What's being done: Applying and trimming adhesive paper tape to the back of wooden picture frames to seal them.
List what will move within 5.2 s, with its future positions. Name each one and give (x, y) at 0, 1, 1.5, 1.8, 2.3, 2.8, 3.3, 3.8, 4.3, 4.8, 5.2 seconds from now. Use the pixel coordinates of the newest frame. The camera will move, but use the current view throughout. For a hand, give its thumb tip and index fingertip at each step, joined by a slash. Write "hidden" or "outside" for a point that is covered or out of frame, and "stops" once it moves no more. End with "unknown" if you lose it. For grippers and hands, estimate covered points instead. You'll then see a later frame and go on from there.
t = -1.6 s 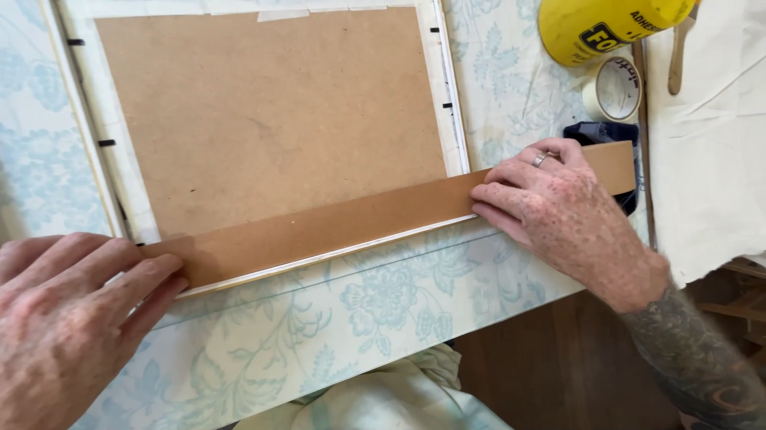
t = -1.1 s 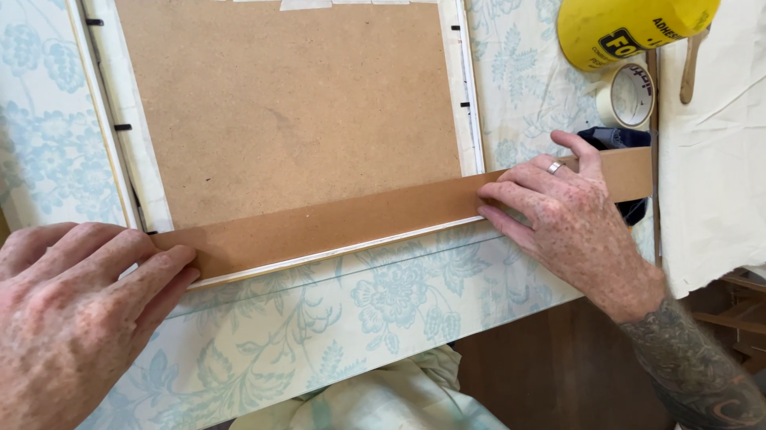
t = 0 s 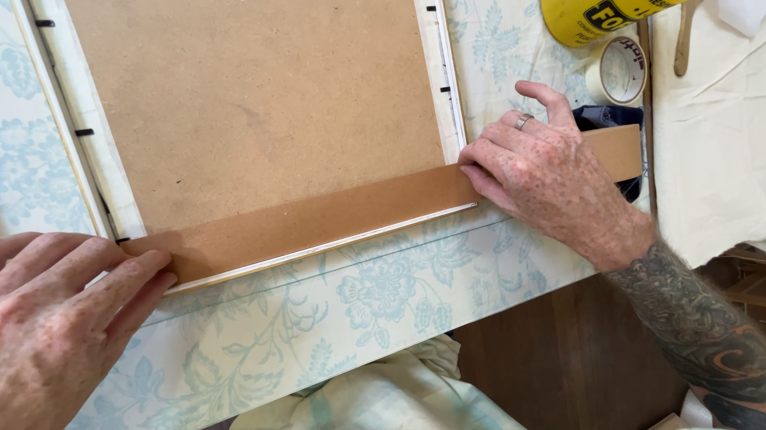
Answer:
brown paper tape roll: (614, 153) (614, 153) (603, 151) (600, 148) (589, 154) (580, 116) stops
brown paper tape strip: (314, 221) (313, 220) (383, 200) (299, 215) (489, 312) (655, 377) (716, 368) (651, 329) (639, 318) (610, 296) (601, 284)
left hand: (172, 264)/(159, 256) (173, 260)/(162, 254) (355, 218)/(356, 177) (464, 179)/(451, 161) (545, 286)/(541, 225) (661, 363)/(655, 297) (713, 344)/(692, 247) (655, 308)/(671, 248) (680, 264)/(696, 243) (657, 234)/(661, 209) (645, 206)/(639, 187)
right hand: (467, 156)/(474, 161) (473, 193)/(471, 157) (578, 172)/(650, 101) (564, 177)/(657, 94) (627, 139)/(610, 88) (729, 191)/(697, 161) (692, 370)/(704, 242) (657, 293)/(684, 269) (675, 247)/(675, 227) (661, 211)/(656, 203) (665, 200)/(652, 185)

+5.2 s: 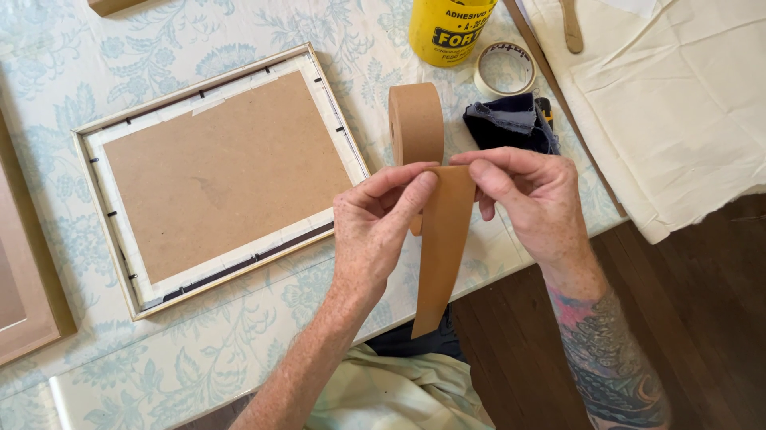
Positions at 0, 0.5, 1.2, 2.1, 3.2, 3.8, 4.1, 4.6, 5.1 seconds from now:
brown paper tape strip: (440, 248) (442, 249) (445, 258) (446, 259) (459, 276) (452, 282) (445, 301) (463, 275) (456, 282)
black and yellow utility knife: (546, 116) (546, 116) (546, 116) (546, 116) (546, 116) (546, 116) (546, 116) (546, 116) (550, 161)
left hand: (435, 176)/(435, 164) (439, 178)/(431, 158) (453, 182)/(447, 176) (424, 188)/(428, 176) (456, 215)/(453, 217) (448, 220)/(442, 207) (446, 214)/(437, 219) (447, 234)/(448, 231) (441, 250)/(446, 228)
right hand: (473, 169)/(463, 160) (464, 184)/(466, 171) (459, 180)/(458, 163) (469, 190)/(473, 181) (476, 206)/(470, 210) (467, 222)/(471, 217) (460, 226)/(464, 219) (503, 223)/(504, 225) (523, 189)/(570, 113)

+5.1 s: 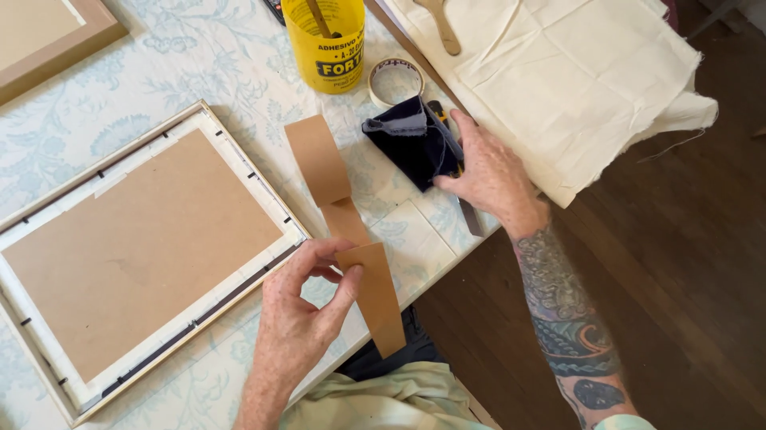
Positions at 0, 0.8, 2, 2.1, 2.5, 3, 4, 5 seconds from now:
brown paper tape roll: (317, 160) (317, 160) (317, 160) (317, 160) (317, 160) (317, 160) (317, 160) (283, 140)
brown paper tape strip: (377, 296) (372, 277) (379, 275) (379, 273) (377, 276) (375, 284) (344, 216) (233, 407)
black and yellow utility knife: (452, 155) (559, 157) (456, 151) (450, 150) (461, 149) (468, 152) (470, 143) (473, 158)
left hand: (356, 270)/(356, 248) (331, 229)/(343, 238) (368, 231)/(365, 219) (366, 229)/(363, 217) (367, 229)/(363, 219) (369, 239)/(364, 243) (299, 117)/(303, 108) outside
right hand: (437, 186)/(458, 109) (539, 187)/(535, 139) (430, 175)/(433, 148) (424, 174)/(426, 150) (435, 169)/(436, 145) (434, 178)/(440, 151) (469, 167)/(484, 127) (296, 135)/(271, 89)

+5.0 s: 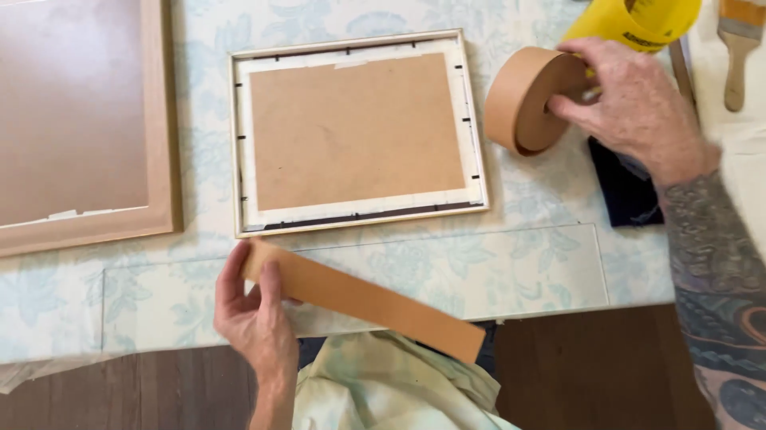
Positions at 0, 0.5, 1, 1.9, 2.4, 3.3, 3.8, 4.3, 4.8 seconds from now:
brown paper tape roll: (535, 102) (538, 116) (544, 116) stops
brown paper tape strip: (365, 301) (329, 275) (396, 264) (396, 264) (396, 264) (396, 264) (350, 269) stops
black foam brush with wooden handle: hidden hidden outside outside outside (545, 234) (303, 303) (252, 294) (276, 291)
left hand: (266, 260)/(243, 244) (273, 299)/(204, 274) (563, 133)/outside (619, 77)/outside (637, 70)/outside (230, 264)/(213, 246) (236, 299)/(229, 280) (238, 299)/(244, 282) (225, 301)/(227, 285)
right hand: (552, 104)/(563, 48) (544, 106)/(588, 88) outside outside outside (585, 230)/(586, 206) (336, 287)/(338, 273) (284, 280)/(287, 266) (303, 286)/(298, 272)

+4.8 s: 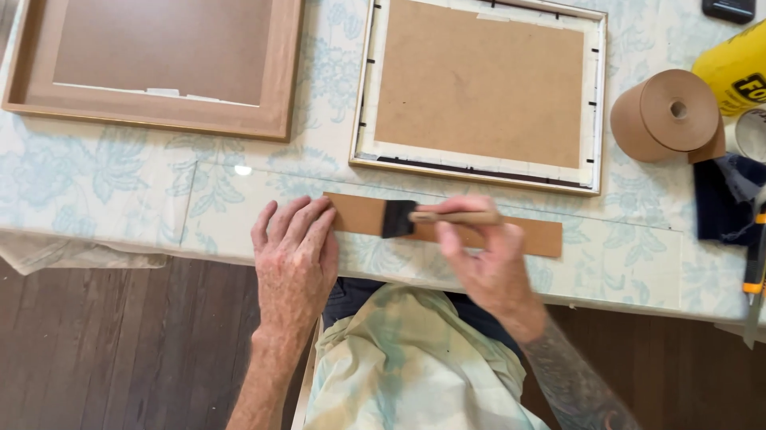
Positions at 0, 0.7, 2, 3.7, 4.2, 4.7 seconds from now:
brown paper tape strip: (440, 227) (430, 225) (434, 230) (436, 231) (426, 241) (436, 239)
black foam brush with wooden handle: (437, 217) (559, 238) (702, 264) (642, 55) hidden hidden
left hand: (328, 227)/(336, 210) (335, 221)/(337, 213) (340, 227)/(343, 217) (483, 266)/(485, 227) (479, 252)/(494, 219) (481, 246)/(493, 218)
right hand: (438, 224)/(434, 208) (558, 241)/(553, 234) (698, 261)/(699, 253) (574, 91)/(583, 51) unknown

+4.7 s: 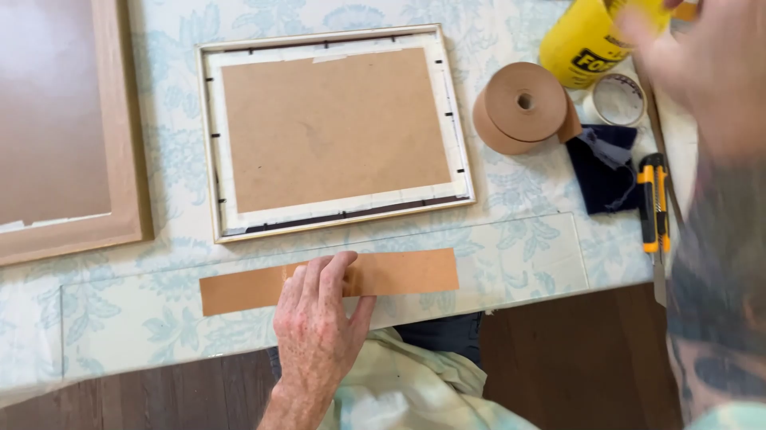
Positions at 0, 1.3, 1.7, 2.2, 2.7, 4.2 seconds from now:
brown paper tape strip: (332, 278) (335, 235) (357, 196) (345, 205) stops
left hand: (360, 281)/(351, 256) (213, 296)/(171, 261) (236, 224)/(232, 176) (238, 226)/(238, 175) (241, 230)/(241, 179) (231, 233)/(231, 174)

